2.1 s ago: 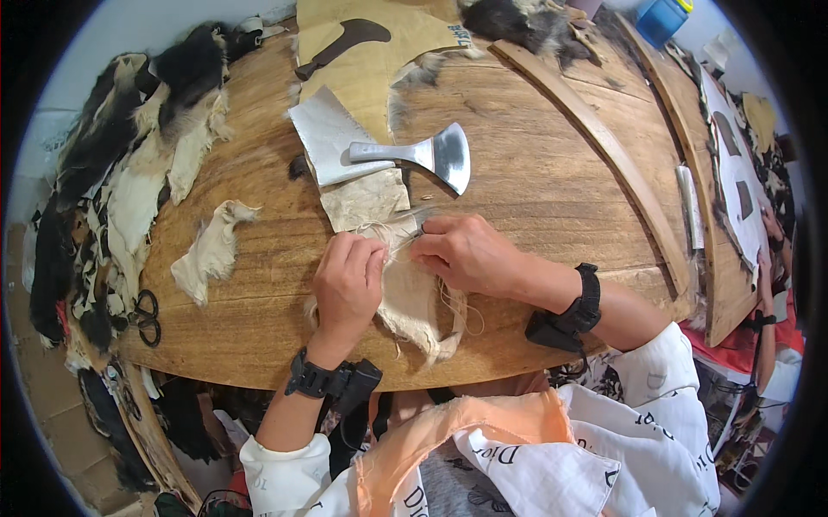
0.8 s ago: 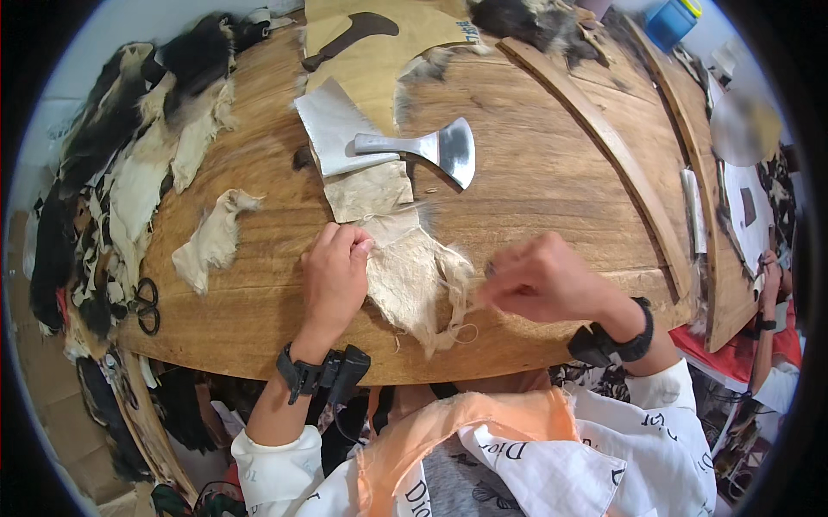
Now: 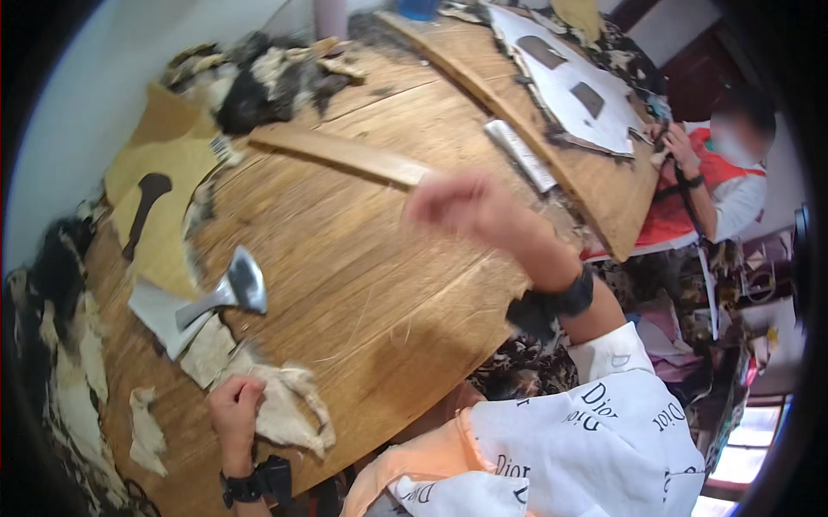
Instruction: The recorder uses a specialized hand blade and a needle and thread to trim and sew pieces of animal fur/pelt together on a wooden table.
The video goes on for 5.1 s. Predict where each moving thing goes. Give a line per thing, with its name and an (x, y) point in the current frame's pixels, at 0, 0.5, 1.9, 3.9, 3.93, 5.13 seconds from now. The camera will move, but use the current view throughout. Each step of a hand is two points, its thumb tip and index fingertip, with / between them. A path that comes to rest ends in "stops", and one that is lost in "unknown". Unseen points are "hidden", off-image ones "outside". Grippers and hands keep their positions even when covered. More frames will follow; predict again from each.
silver fan-shaped hand blade: (228, 292) (228, 292) (228, 292) (248, 375) (251, 373) (275, 396)
needle and thread: (408, 222) (521, 135) (263, 309) hidden hidden hidden
left hand: (260, 381)/(264, 385) (242, 376)/(245, 376) (288, 387)/(233, 351) (270, 432)/(256, 408) (263, 431)/(250, 410) (195, 434)/(186, 424)
right hand: (446, 209)/(433, 205) (526, 133)/(527, 130) (269, 316)/(269, 305) (238, 372)/(226, 378) (243, 375)/(233, 379) (257, 405)/(256, 402)

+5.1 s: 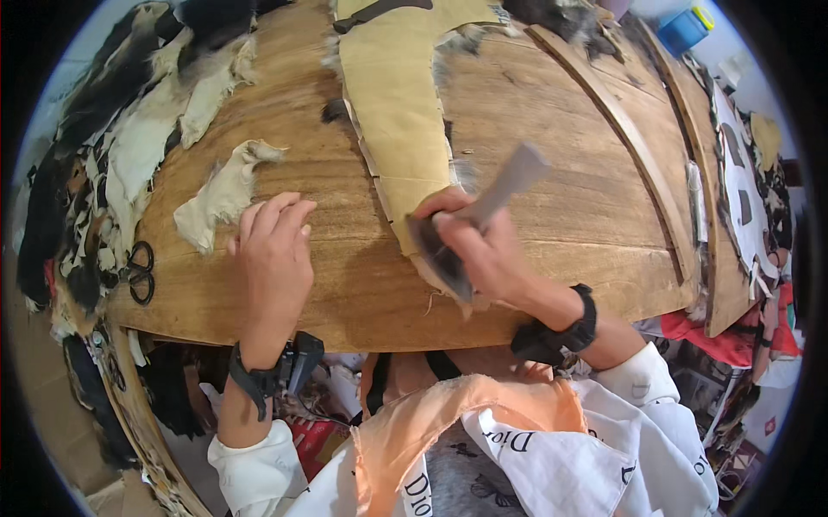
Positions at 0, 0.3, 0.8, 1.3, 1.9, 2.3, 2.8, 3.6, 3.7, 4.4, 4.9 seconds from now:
silver fan-shaped hand blade: (468, 226) (475, 292) (409, 218) (413, 223) (411, 208) (410, 207) (418, 232) (420, 240) (420, 238) (414, 218) (480, 112)
long curved pelt offcut: hidden hidden hidden hidden (471, 289) (469, 290) (479, 289) (478, 293) (480, 294) (478, 305) (488, 271)
left hand: (304, 222)/(303, 204) (471, 313)/(467, 259) (441, 218)/(435, 206) (445, 230)/(439, 212) (443, 215)/(437, 202) (444, 214)/(436, 202) (456, 238)/(442, 223) (458, 250)/(443, 236) (459, 253)/(444, 239) (482, 256)/(476, 223) (494, 300)/(486, 256)
right hand: (429, 226)/(421, 225) (453, 295)/(457, 260) (489, 210)/(491, 199) (458, 194)/(462, 186) (463, 197)/(468, 188) (458, 200)/(462, 190) (469, 194)/(475, 186) (470, 211)/(472, 200) (474, 218)/(476, 207) (465, 243)/(471, 193) (470, 85)/(425, 82)

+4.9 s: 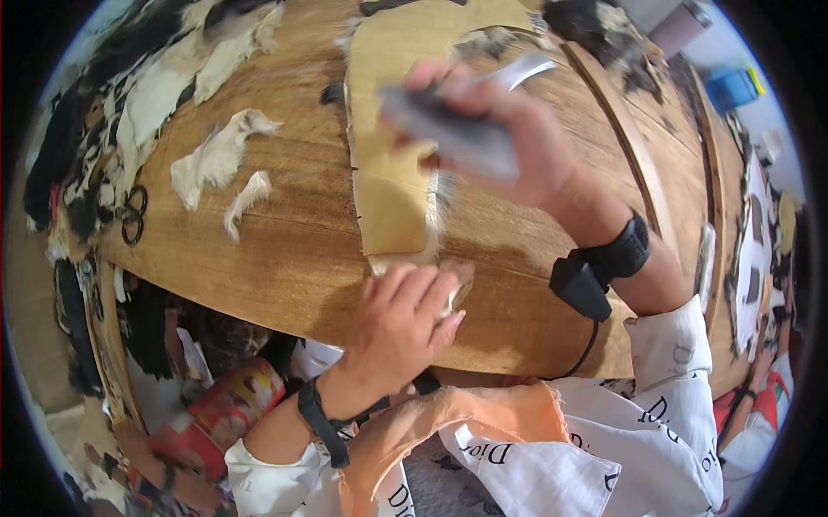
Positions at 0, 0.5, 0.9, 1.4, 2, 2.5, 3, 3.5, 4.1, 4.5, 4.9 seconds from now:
silver fan-shaped hand blade: (463, 116) (402, 209) (410, 215) (438, 216) (385, 212) (501, 148) (549, 149) (655, 224) (650, 198) (654, 226) (654, 226)
dark fan-shaped hand blade: (408, 3) (408, 3) (408, 3) (408, 3) (408, 3) (408, 3) (408, 3) (408, 3) outside outside outside
yellow paper pattern: (388, 71) (388, 71) (388, 71) (388, 71) (388, 71) (388, 71) (388, 71) (388, 71) (388, 71) (414, 15) (452, 53)
sewn fur panel: (436, 207) (436, 207) (436, 207) (436, 207) (436, 207) (436, 207) (436, 207) (436, 207) (436, 207) (473, 16) (420, 231)
cream pelt scrap: (220, 155) (220, 155) (220, 155) (220, 155) (220, 155) (220, 155) (253, 158) (259, 46) (233, 70) stops
long curved pelt offcut: (453, 287) (457, 298) (458, 284) (450, 295) (328, 333) (246, 271) hidden hidden hidden hidden hidden
left hand: (451, 318)/(451, 271) (420, 311)/(426, 280) (424, 305)/(422, 303) (413, 292)/(409, 285) (272, 323)/(284, 306) (223, 281)/(223, 276) (216, 168)/(214, 152) (256, 13)/(256, 6) (327, 25)/(319, 22) (301, 18)/(298, 11) (347, 4)/(346, 1)
right hand: (454, 84)/(409, 75) (393, 251)/(383, 248) (396, 257)/(389, 251) (423, 256)/(409, 250) (388, 253)/(378, 249) (483, 170)/(464, 173) (563, 194)/(556, 159) (645, 243)/(653, 235) (640, 212)/(650, 210) (441, 116)/(449, 135) (527, 231)/(536, 235)

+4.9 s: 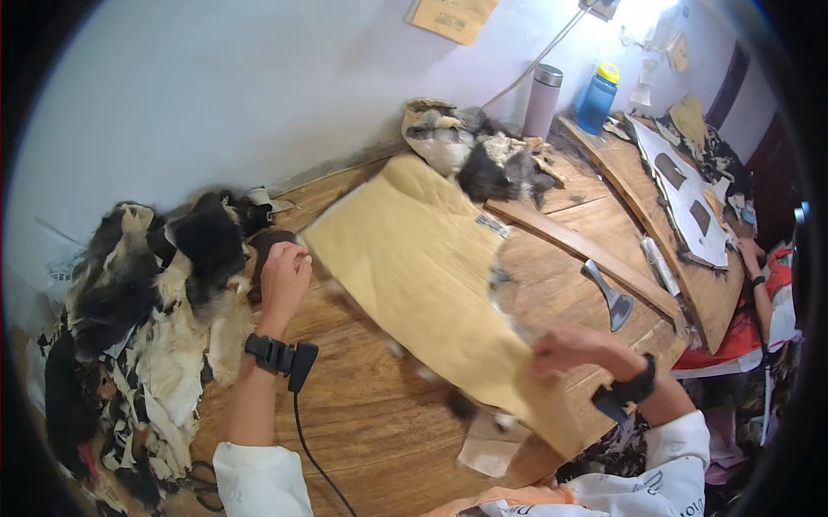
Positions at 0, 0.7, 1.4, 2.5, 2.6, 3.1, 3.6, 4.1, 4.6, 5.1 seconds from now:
yellow paper pattern: (420, 284) (437, 294) (375, 196) stops
sewn fur panel: (472, 420) (475, 387) (483, 219) (502, 211) stops
large cream-backed black pelt: (207, 252) (207, 252) (213, 234) (302, 230) (343, 257) (348, 313) (342, 382) (338, 393) (341, 410) (335, 402)
left hand: (306, 259)/(303, 254) (338, 219)/(328, 218) (212, 270)/(202, 263) (390, 244)/(407, 218) (399, 295)/(413, 270) (324, 400)/(322, 376) (335, 443)/(333, 425) (365, 493)/(363, 468) (374, 510)/(373, 495) (339, 499)/(335, 487)
right hand: (533, 370)/(539, 364) (559, 321)/(556, 308) (507, 212)/(505, 209) (571, 316)/(569, 293) (570, 316)/(569, 293) (568, 313)/(566, 290) (495, 330)/(487, 306) (388, 339)/(373, 303) (387, 339)/(372, 304) (389, 332)/(374, 297)

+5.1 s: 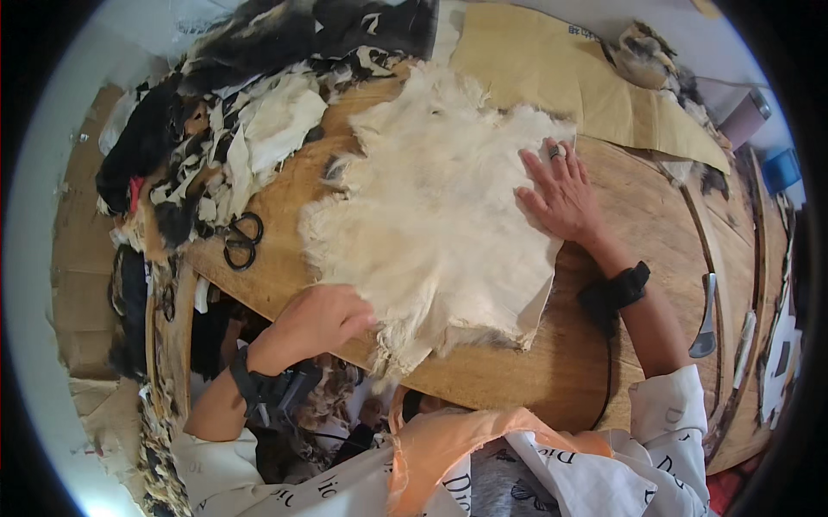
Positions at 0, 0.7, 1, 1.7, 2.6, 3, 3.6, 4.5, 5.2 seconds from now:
silver fan-shaped hand blade: (706, 321) (706, 321) (706, 321) (706, 321) (706, 321) (709, 313) (727, 280) hidden hidden
yellow paper pattern: (563, 75) (563, 75) (563, 75) (563, 75) (563, 75) (563, 75) (561, 75) (516, 12) (516, 12)
sewn fur panel: (677, 171) (677, 171) (677, 171) (677, 171) (677, 171) (677, 171) (664, 162) (523, 46) (523, 46)
large cream-backed black pelt: (433, 220) (465, 201) stops
gray fur pelt: (649, 62) (649, 62) (649, 62) (649, 62) (649, 62) (649, 62) (649, 62) (649, 62) (701, 110)
long wooden straightedge: (712, 265) (712, 265) (712, 265) (712, 265) (730, 334) (742, 337) stops
left hand: (368, 316)/(373, 302) (470, 193)/(459, 148) (473, 185)/(462, 140) (468, 167)/(460, 133) (523, 165)/(518, 137) (552, 138)/(548, 110) (632, 128)/(658, 105) (457, 112)/(460, 80) (511, 241)/(521, 198)
right hand: (523, 192)/(528, 153) (524, 190)/(554, 149) (547, 170)/(571, 139) (522, 259)/(566, 226) (710, 370)/(724, 356) (690, 329)/(702, 323) (703, 313)/(720, 293) (684, 177)/(690, 174) (726, 115)/(733, 116)

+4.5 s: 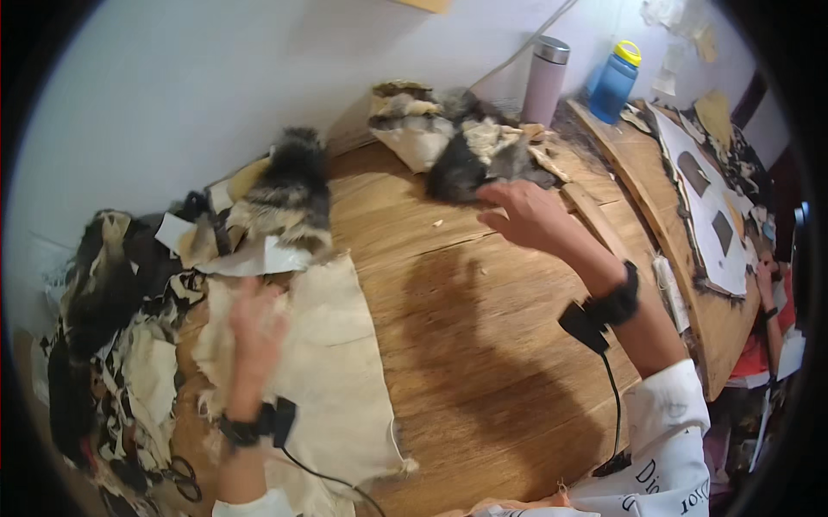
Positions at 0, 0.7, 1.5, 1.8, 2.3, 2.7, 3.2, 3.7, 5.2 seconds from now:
large cream-backed black pelt: (310, 368) (310, 368) (287, 398) (273, 414) (294, 446) stops
gray fur pelt: (459, 149) (478, 131) (470, 290) (477, 314) (467, 307) (446, 310) (410, 313) (543, 342) (509, 312)
left hand: (257, 310)/(244, 278) (353, 406)/(343, 362) (363, 429)/(355, 379) (314, 428)/(306, 388) (408, 295)/(399, 321) (384, 330)/(386, 300) (322, 246)/(321, 228) (497, 279)/(498, 234) (464, 363)/(443, 318)
right hand: (490, 222)/(498, 209) (502, 115)/(510, 107) (461, 418)/(447, 410) (479, 451)/(467, 447) (595, 302)/(596, 292) (485, 409)/(490, 392) (465, 429)/(484, 415) (566, 439)/(579, 436) (551, 254)/(544, 227)

